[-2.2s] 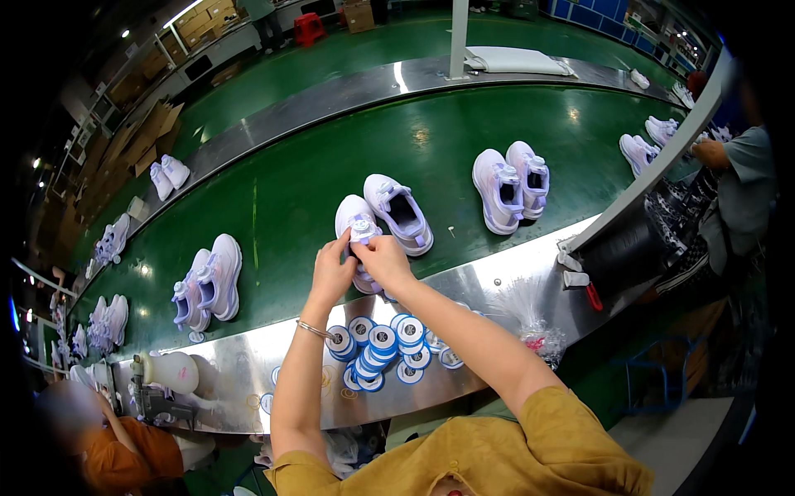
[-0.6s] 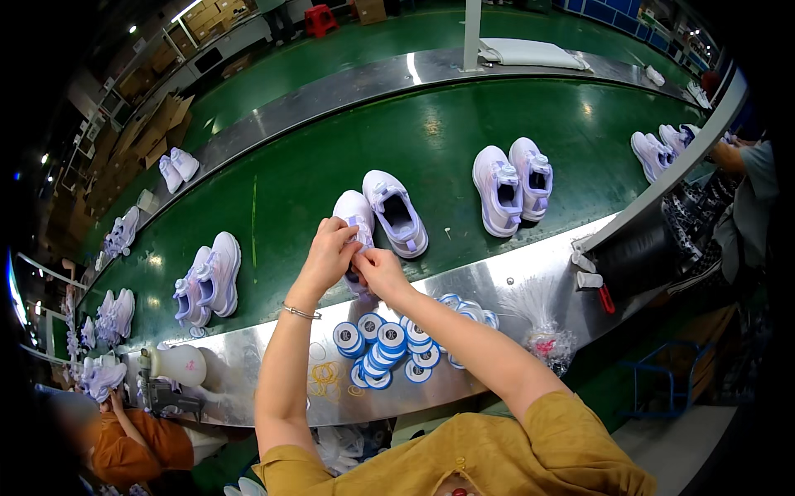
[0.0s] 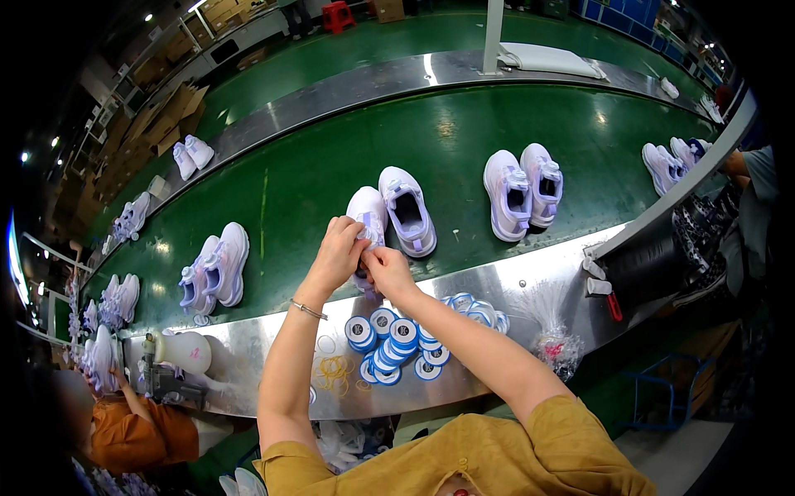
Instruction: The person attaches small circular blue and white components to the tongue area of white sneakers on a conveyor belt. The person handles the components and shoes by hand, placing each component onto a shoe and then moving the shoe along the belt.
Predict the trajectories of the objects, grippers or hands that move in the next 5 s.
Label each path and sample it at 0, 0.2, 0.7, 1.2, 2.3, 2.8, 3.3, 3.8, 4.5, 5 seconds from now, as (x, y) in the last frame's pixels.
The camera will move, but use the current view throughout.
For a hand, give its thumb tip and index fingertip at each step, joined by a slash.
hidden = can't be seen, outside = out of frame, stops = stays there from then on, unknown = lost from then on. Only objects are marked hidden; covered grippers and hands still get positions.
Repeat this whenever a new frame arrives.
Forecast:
white and lilac sneaker: (366, 233) (367, 238) (367, 245) (357, 242) (350, 241) (329, 242) stops
white and lilac sneaker: (407, 211) (407, 211) (407, 211) (407, 211) (395, 217) (430, 222) (428, 221) (422, 222) (413, 222) (375, 244)
left hand: (366, 242)/(361, 228) (356, 248)/(353, 232) (358, 245)/(357, 244) (354, 249)/(354, 246) (345, 243)/(338, 226) (421, 226)/(401, 198) (415, 227)/(424, 214) (398, 225)/(403, 207) (410, 215)/(398, 211) (413, 217)/(406, 213)
right hand: (365, 251)/(364, 268) (365, 242)/(368, 254) (355, 232)/(361, 223) (364, 239)/(362, 224) (418, 246)/(411, 235) (441, 218)/(442, 200) (442, 224)/(437, 213) (417, 230)/(421, 228) (410, 239)/(411, 238) (407, 233)/(408, 232)

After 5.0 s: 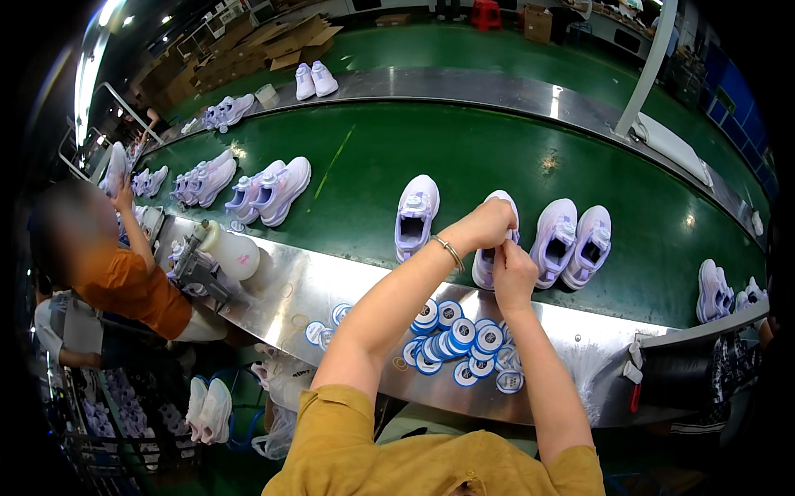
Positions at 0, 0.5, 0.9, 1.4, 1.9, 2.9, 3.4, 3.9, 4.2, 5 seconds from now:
white and lilac sneaker: (496, 239) (498, 239) (493, 233) (488, 233) (485, 230) (469, 233) (465, 230) (458, 229) (455, 228) (450, 226)
white and lilac sneaker: (553, 242) (553, 242) (553, 242) (553, 242) (553, 242) (553, 242) (553, 242) (553, 242) (553, 242) (513, 229)
white and lilac sneaker: (588, 247) (588, 247) (588, 247) (588, 247) (588, 247) (588, 247) (588, 247) (588, 247) (588, 247) (558, 232)
left hand: (511, 234)/(506, 227) (508, 228)/(500, 221) (502, 222)/(491, 215) (490, 224)/(481, 217) (465, 221)/(471, 209) (455, 240)/(462, 231) (450, 238)/(454, 233) (442, 238)/(446, 233) (441, 233)/(443, 229) (416, 264)/(429, 233)
right hand: (502, 245)/(502, 245) (498, 244)/(499, 245) (489, 243)/(490, 246) (484, 246)/(484, 242) (483, 243)/(481, 234) (459, 223)/(464, 213) (474, 221)/(472, 218) (456, 220)/(461, 213) (451, 219)/(455, 211) (498, 273)/(505, 245)

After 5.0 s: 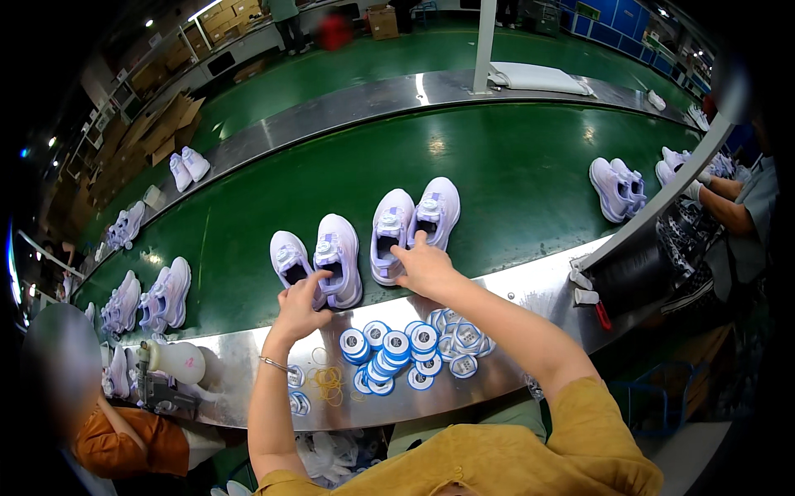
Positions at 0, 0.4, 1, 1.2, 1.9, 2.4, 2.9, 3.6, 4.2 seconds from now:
white and lilac sneaker: (294, 265) (327, 241) (475, 200) (471, 203) (317, 246) (303, 271) stops
white and lilac sneaker: (338, 259) (368, 239) (510, 204) (506, 202) (359, 242) (339, 261) stops
white and lilac sneaker: (391, 236) (415, 238) (543, 201) (536, 211) stops
white and lilac sneaker: (434, 217) (449, 210) (578, 193) (570, 205) stops
thin clear plastic tag fastener: hidden hidden hidden hidden hidden (544, 285) (536, 290) (594, 274) (549, 332)
left hand: (325, 308)/(323, 275) (377, 273)/(364, 258) (505, 238)/(495, 212) (523, 240)/(502, 215) (362, 271)/(344, 258) (545, 347)/(545, 331) (553, 360)/(553, 329) (532, 364)/(541, 343) (481, 336)/(475, 318)
right hand: (402, 280)/(396, 251) (442, 276)/(436, 248) (561, 235)/(555, 226) (544, 267)/(542, 261) (531, 302)/(540, 297) (551, 281)/(552, 279) (541, 290)/(539, 286) (597, 284)/(593, 274) (555, 343)/(550, 338)

